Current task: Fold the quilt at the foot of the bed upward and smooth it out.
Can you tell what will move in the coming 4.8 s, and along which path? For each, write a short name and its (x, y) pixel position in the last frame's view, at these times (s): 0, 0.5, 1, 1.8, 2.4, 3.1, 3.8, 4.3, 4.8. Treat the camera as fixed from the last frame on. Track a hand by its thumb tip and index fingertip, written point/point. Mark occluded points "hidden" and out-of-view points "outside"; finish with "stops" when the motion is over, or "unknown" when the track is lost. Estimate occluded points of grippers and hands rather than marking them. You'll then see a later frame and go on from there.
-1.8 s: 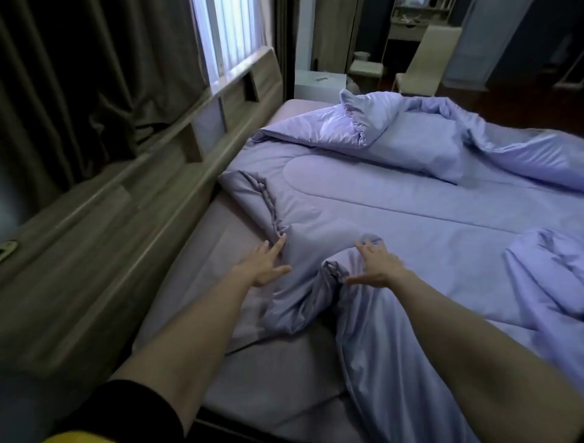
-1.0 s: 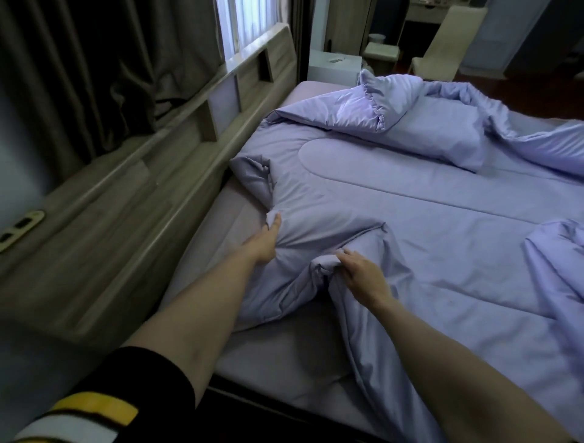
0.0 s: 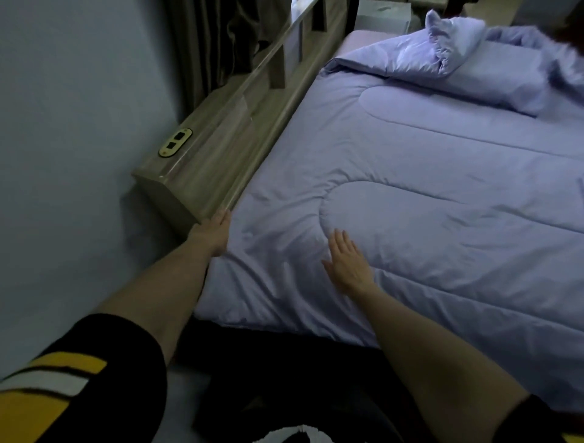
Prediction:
lavender quilt: (429, 183) (465, 180) (465, 180) (465, 180) (465, 180) outside outside outside outside
left hand: (229, 240)/(226, 209) (325, 218)/(319, 191) (535, 196)/(526, 164) outside outside outside outside outside outside
right hand: (324, 258)/(333, 233) (395, 236)/(412, 215) outside outside outside outside outside outside outside

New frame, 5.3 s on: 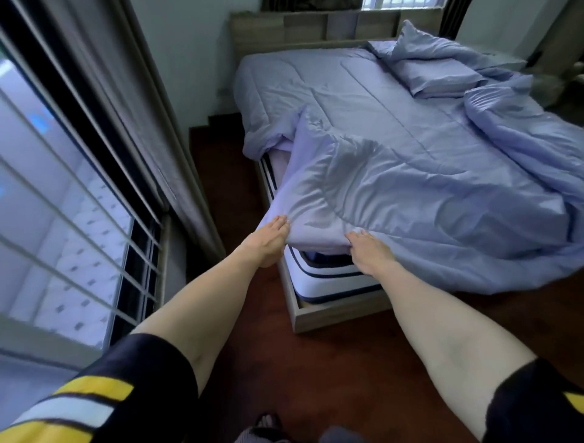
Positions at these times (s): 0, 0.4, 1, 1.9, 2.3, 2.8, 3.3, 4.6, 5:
lavender quilt: (411, 160) (416, 172) (418, 197) (389, 167) stops
left hand: (282, 241)/(286, 218) (317, 329)/(314, 295) outside/(352, 419) outside outside/(519, 383) outside outside outside outside
right hand: (355, 247)/(351, 243) (397, 314)/(389, 309) (442, 422)/(428, 409) outside/(510, 411) outside outside outside outside outside

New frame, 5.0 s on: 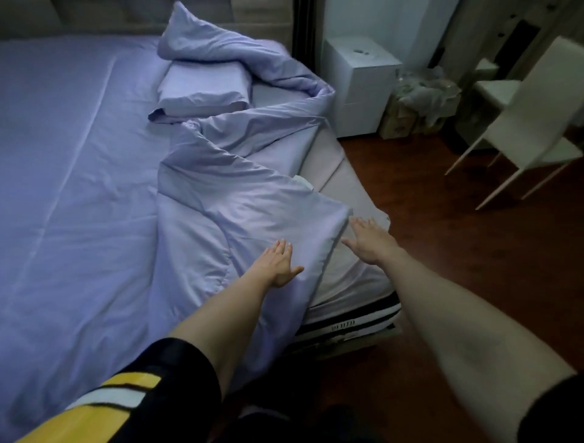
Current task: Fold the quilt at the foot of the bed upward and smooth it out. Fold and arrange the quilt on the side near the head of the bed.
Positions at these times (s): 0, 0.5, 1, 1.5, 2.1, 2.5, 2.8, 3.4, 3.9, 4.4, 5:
lavender quilt: (146, 201) (146, 201) (190, 231) (213, 240) (300, 288) (351, 343) (381, 371) outside (126, 213) stops
left hand: (302, 264)/(288, 239) (329, 259)/(301, 237) (315, 263)/(299, 242) (356, 293)/(338, 274) (480, 419)/(451, 387) outside outside outside outside outside outside/(564, 197)
right hand: (341, 235)/(352, 213) (335, 213)/(330, 195) (329, 216)/(316, 202) (390, 231)/(373, 227) (535, 324)/(506, 319) outside/(571, 381) outside outside outside outside outside

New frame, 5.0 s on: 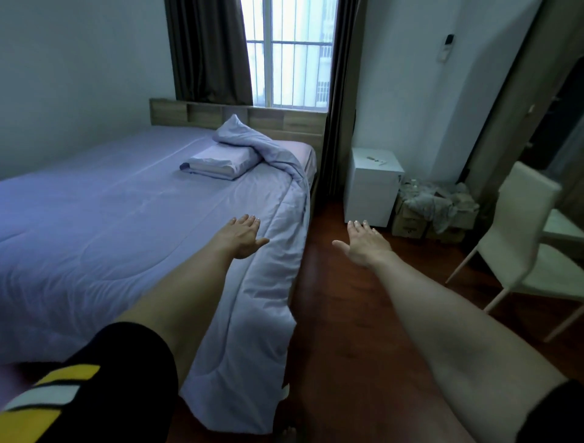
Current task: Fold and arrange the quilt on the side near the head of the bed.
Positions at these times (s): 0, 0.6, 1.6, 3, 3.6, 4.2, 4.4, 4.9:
lavender quilt: (146, 237) (146, 237) (146, 237) (146, 237) (146, 237) (243, 128) (247, 125) (277, 138)
left hand: (268, 236)/(258, 215) (295, 171)/(287, 161) (304, 137)/(295, 134) (266, 132)/(254, 130) (260, 137)/(248, 134) (260, 135)/(253, 134) (269, 133)/(261, 132) (301, 134)/(296, 133)
right hand: (335, 238)/(353, 219) (340, 176)/(351, 166) (332, 136)/(336, 131) (277, 124)/(272, 118) (245, 124)/(237, 119) (251, 122)/(246, 125) (265, 120)/(262, 122) (308, 121)/(305, 123)

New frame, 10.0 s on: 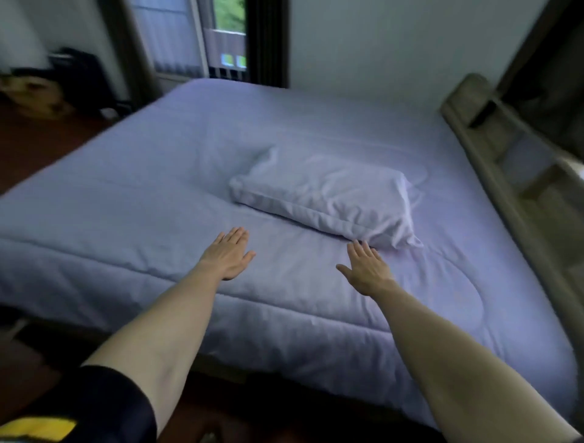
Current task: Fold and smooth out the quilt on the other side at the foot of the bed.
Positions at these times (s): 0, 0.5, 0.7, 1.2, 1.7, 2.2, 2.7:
lavender quilt: (283, 228) (283, 228) (283, 228) (283, 228) (283, 228) (62, 184) (60, 193)
left hand: (246, 248)/(239, 227) (14, 252)/(0, 235) outside outside outside outside outside
right hand: (332, 260)/(345, 237) (115, 233)/(132, 208) (60, 235)/(78, 208) (6, 226)/(19, 207) (10, 225)/(18, 208) (12, 228)/(35, 213) (23, 221)/(41, 205)

